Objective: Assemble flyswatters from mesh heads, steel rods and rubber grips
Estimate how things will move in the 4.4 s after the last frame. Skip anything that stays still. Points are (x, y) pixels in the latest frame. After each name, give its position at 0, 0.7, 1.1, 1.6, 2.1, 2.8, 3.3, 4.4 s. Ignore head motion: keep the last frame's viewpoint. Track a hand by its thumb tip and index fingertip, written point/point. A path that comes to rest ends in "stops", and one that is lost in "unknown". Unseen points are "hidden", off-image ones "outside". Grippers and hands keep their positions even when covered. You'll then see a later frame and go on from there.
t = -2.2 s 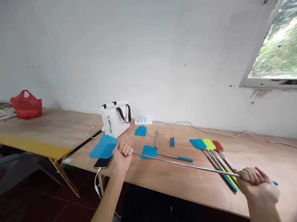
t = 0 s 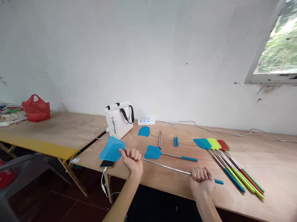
blue telescopic flyswatter: (160, 165) (165, 172) (161, 167) (173, 156) (162, 150) (154, 156) (147, 157) (158, 153)
left hand: (121, 149)/(130, 157) (131, 153)/(140, 163) (131, 150)/(139, 159) (154, 146)/(161, 151) (143, 140)/(148, 145) (144, 146)/(150, 155) (140, 147)/(144, 158) (150, 145)/(157, 148)
right hand: (203, 168)/(206, 182) (201, 174)/(201, 192) (196, 167)/(197, 183) (217, 158)/(217, 170) (196, 163)/(194, 157) (180, 171)/(181, 179) (169, 177)/(171, 192) (187, 168)/(183, 167)

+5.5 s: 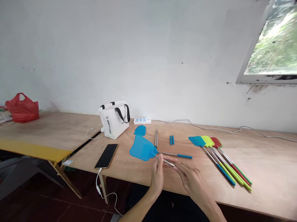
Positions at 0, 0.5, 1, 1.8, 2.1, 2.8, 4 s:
blue telescopic flyswatter: (161, 158) (162, 152) (162, 151) (164, 158) stops
left hand: (162, 153)/(172, 161) (159, 150)/(170, 151) (162, 149)/(166, 150) (170, 161)/(168, 159) (168, 159)/(168, 162) (168, 159)/(169, 162) (172, 169)/(173, 174)
right hand: (177, 168)/(171, 168) (179, 164)/(172, 159) (182, 163)/(179, 161) (184, 162)/(180, 161) (183, 161)/(179, 160) (182, 161)/(179, 160) (179, 163)/(179, 165)

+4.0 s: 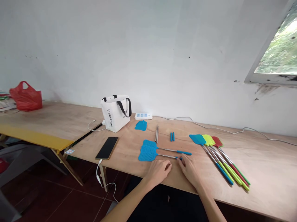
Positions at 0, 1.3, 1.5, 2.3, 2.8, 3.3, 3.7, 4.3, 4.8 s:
blue telescopic flyswatter: (163, 156) (165, 155) (165, 154) (165, 154) (165, 154) (165, 153) (165, 151) stops
left hand: (171, 165)/(171, 169) (172, 170)/(172, 162) (172, 170)/(172, 162) (173, 169)/(172, 162) (173, 169)/(173, 161) (173, 169)/(173, 160) (173, 169)/(172, 158) (176, 179)/(171, 158) (176, 177)/(172, 157)
right hand: (178, 159)/(178, 162) (173, 163)/(170, 161) (173, 163)/(170, 160) (173, 163)/(170, 160) (174, 163)/(170, 160) (174, 163)/(170, 159) (173, 163)/(169, 157) (170, 167)/(169, 156) (170, 166)/(169, 156)

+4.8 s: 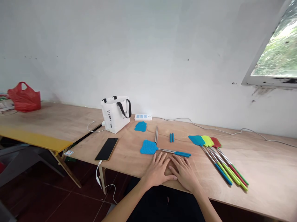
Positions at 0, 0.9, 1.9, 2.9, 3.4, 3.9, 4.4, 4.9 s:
left hand: (176, 178)/(171, 158) (176, 177)/(172, 158) (175, 175)/(172, 159) (173, 171)/(171, 159) stops
right hand: (170, 167)/(169, 157) (171, 165)/(168, 158) (171, 165)/(168, 158) (171, 165)/(168, 158) (172, 164)/(169, 158) (176, 161)/(176, 156) (183, 161)/(181, 162) (181, 164)/(176, 161)

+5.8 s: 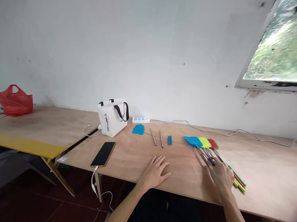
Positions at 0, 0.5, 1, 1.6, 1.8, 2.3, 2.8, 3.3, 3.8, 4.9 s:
left hand: (171, 174)/(170, 163) (171, 174)/(171, 163) (172, 174)/(171, 164) (169, 168)/(163, 151) (167, 153)/(160, 138) (159, 140)/(156, 132) (139, 135)/(134, 130) (141, 136)/(135, 129) (146, 132)/(140, 127) (145, 127)/(142, 123)
right hand: (209, 161)/(209, 158) (201, 163)/(200, 160) (185, 166)/(182, 159) (181, 166)/(179, 158) (181, 165)/(179, 158) (180, 166)/(179, 158) (170, 153)/(170, 144) (163, 138)/(163, 135) (169, 140)/(164, 134) (166, 127)/(165, 128)

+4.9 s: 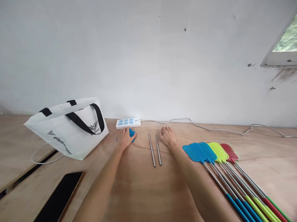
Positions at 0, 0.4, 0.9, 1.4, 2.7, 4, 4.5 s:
stack of blue mesh heads: (129, 135) (129, 137) (126, 139) (118, 152) (117, 164) stops
left hand: (134, 133)/(130, 127) (134, 134)/(131, 132) (132, 135)/(130, 132) (125, 144)/(121, 142) (80, 182)/(57, 176) (86, 187)/(67, 189) (86, 188)/(66, 190)
right hand: (162, 131)/(161, 131) (164, 134)/(163, 134) (163, 144)/(160, 143) (163, 152)/(160, 150) (175, 166)/(171, 162) stops

